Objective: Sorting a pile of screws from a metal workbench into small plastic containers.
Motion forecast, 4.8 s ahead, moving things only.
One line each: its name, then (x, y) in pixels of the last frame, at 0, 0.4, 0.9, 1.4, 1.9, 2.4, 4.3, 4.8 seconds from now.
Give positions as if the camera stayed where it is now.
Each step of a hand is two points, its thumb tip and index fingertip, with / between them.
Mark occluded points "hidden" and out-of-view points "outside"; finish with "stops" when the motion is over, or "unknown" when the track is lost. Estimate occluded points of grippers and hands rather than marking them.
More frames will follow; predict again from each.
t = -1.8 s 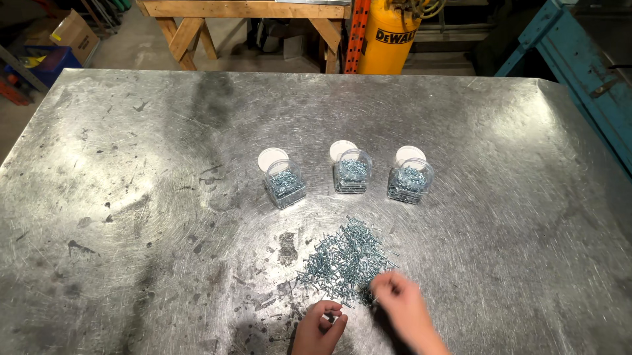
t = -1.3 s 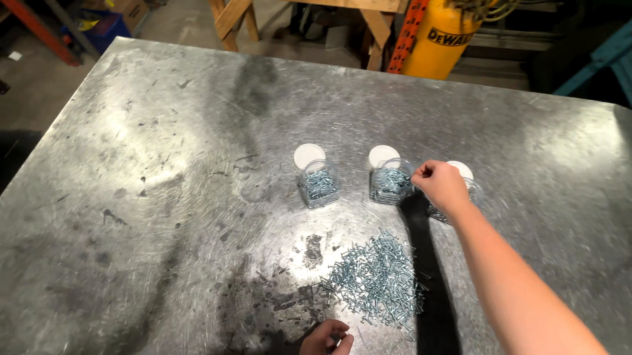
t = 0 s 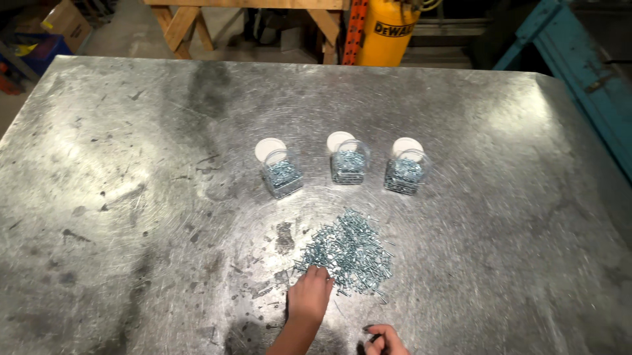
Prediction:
small silver screw: hidden hidden hidden hidden (332, 299) (354, 306) (417, 256) (417, 170)
left hand: (331, 280)/(324, 281) (328, 276)/(325, 281) (332, 287)/(326, 279) (319, 288)/(324, 283) (343, 303)/(344, 296) (349, 311)/(349, 303) (349, 311)/(346, 308) (331, 313)/(329, 310)
right hand: (367, 342)/(370, 332) (367, 338)/(369, 330) (362, 325)/(361, 318) (363, 329)/(360, 321) (360, 311)/(357, 301) (360, 312)/(358, 308) (420, 241)/(414, 241) (420, 165)/(418, 169)

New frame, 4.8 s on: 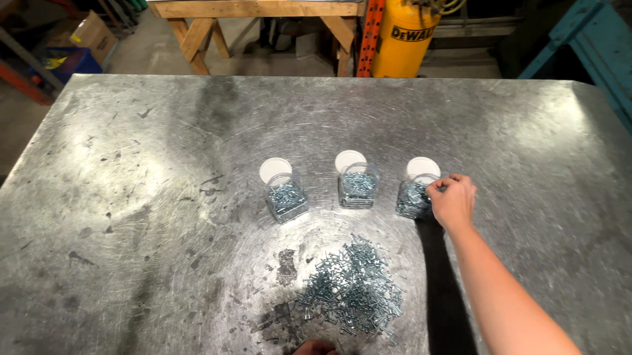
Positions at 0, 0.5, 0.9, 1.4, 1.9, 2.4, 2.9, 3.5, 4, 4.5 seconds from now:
small silver screw: hidden hidden hidden (376, 319) (378, 321) (359, 321) (363, 324) (357, 326) stops
left hand: (333, 345)/(331, 341) (334, 348)/(331, 348) outside outside outside (356, 319)/(353, 315) (347, 318)/(345, 310) (352, 333)/(353, 321) (351, 332)/(352, 327) (354, 334)/(355, 331)
right hand: (433, 187)/(431, 191) (429, 233)/(425, 231) (376, 337)/(377, 328) (376, 320)/(378, 325) (381, 324)/(377, 326) (363, 327)/(361, 329) (366, 327)/(366, 325) (362, 330)/(369, 318) (362, 333)/(358, 324) (363, 333)/(360, 330)

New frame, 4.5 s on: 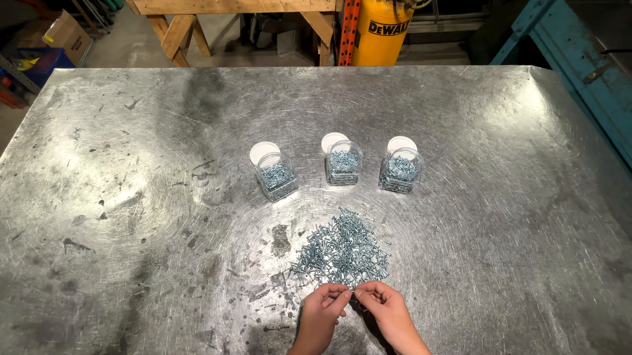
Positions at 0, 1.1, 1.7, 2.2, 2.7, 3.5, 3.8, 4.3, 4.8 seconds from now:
small silver screw: (353, 290) (355, 291) (419, 157) hidden hidden hidden hidden hidden hidden
small silver screw: hidden hidden hidden hidden hidden hidden hidden (342, 276) (336, 295)
right hand: (357, 294)/(354, 293) (361, 291)/(357, 288) (422, 161)/(420, 159) (418, 158)/(419, 160) (374, 230)/(376, 230) (354, 273)/(359, 267) (354, 276)/(357, 272) (345, 283)/(340, 276) (335, 299)/(336, 293)

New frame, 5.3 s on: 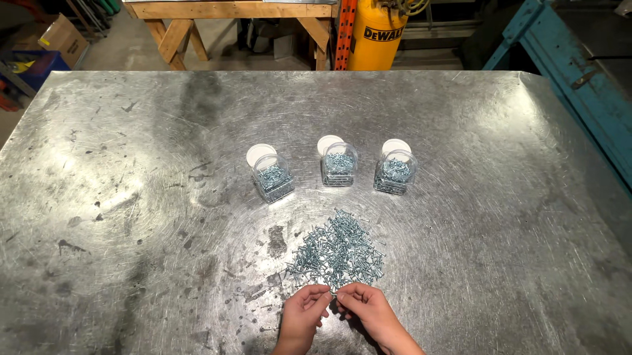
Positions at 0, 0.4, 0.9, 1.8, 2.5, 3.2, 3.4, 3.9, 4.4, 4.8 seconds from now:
small silver screw: (334, 294) (336, 295) (336, 293) (309, 277) (265, 166) hidden hidden hidden hidden hidden
left hand: (330, 296)/(330, 290) (331, 292)/(335, 300) (331, 296)/(334, 289) (309, 269)/(307, 271) (258, 170)/(263, 171) (269, 225)/(270, 238) (279, 277)/(282, 284) (320, 296)/(324, 298) (338, 296)/(340, 297) (337, 296)/(338, 292)
right hand: (339, 296)/(335, 298) (340, 294)/(337, 296) (340, 295)/(341, 302) (342, 299)/(338, 293) (355, 306)/(352, 301) (354, 310)/(356, 304) (351, 306)/(355, 303) (351, 300)/(347, 290) (343, 301)/(341, 292) (347, 297)/(344, 295)

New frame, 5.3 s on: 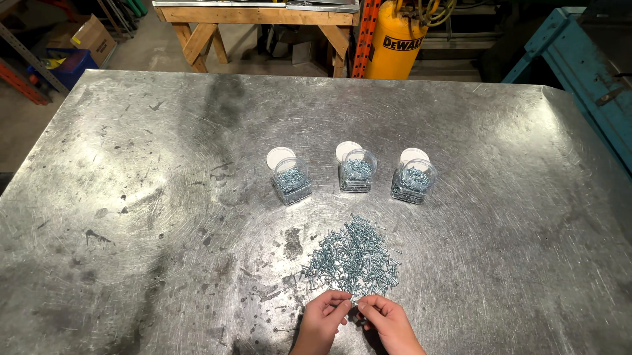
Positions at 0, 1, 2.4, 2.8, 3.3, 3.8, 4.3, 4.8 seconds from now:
small silver screw: (354, 301) (284, 173) hidden hidden hidden hidden hidden hidden
left hand: (350, 304)/(353, 300) (284, 177)/(285, 177) (285, 262)/(287, 269) (302, 312)/(306, 311) (340, 310)/(343, 311) (353, 305)/(351, 300) stops
right hand: (360, 306)/(358, 308) (359, 308)/(354, 303) (354, 311)/(360, 309) (353, 304)/(358, 305) (358, 302)/(359, 294) (359, 305)/(359, 297) (355, 307)/(354, 300) (354, 304)/(353, 303)

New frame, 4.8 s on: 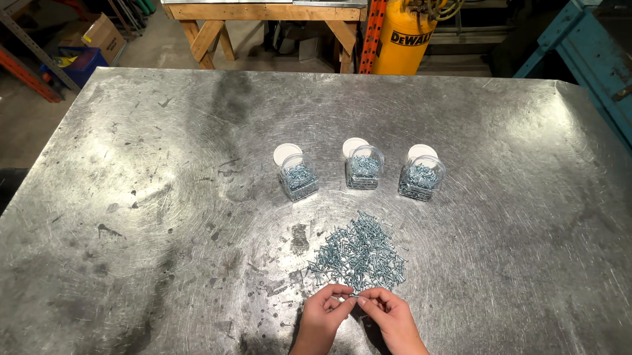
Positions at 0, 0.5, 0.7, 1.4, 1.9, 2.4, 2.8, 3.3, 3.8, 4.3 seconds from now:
small silver screw: (355, 296) (357, 293) (358, 295) (359, 297) (349, 290) (298, 162) hidden hidden hidden hidden
left hand: (353, 300)/(353, 295) (351, 297)/(353, 299) (352, 298)/(354, 302) (351, 298)/(355, 311) (344, 290)/(344, 290) (290, 166)/(295, 171) (298, 170)/(303, 178) (312, 256)/(313, 255) (318, 306)/(320, 299) (323, 308)/(325, 303)

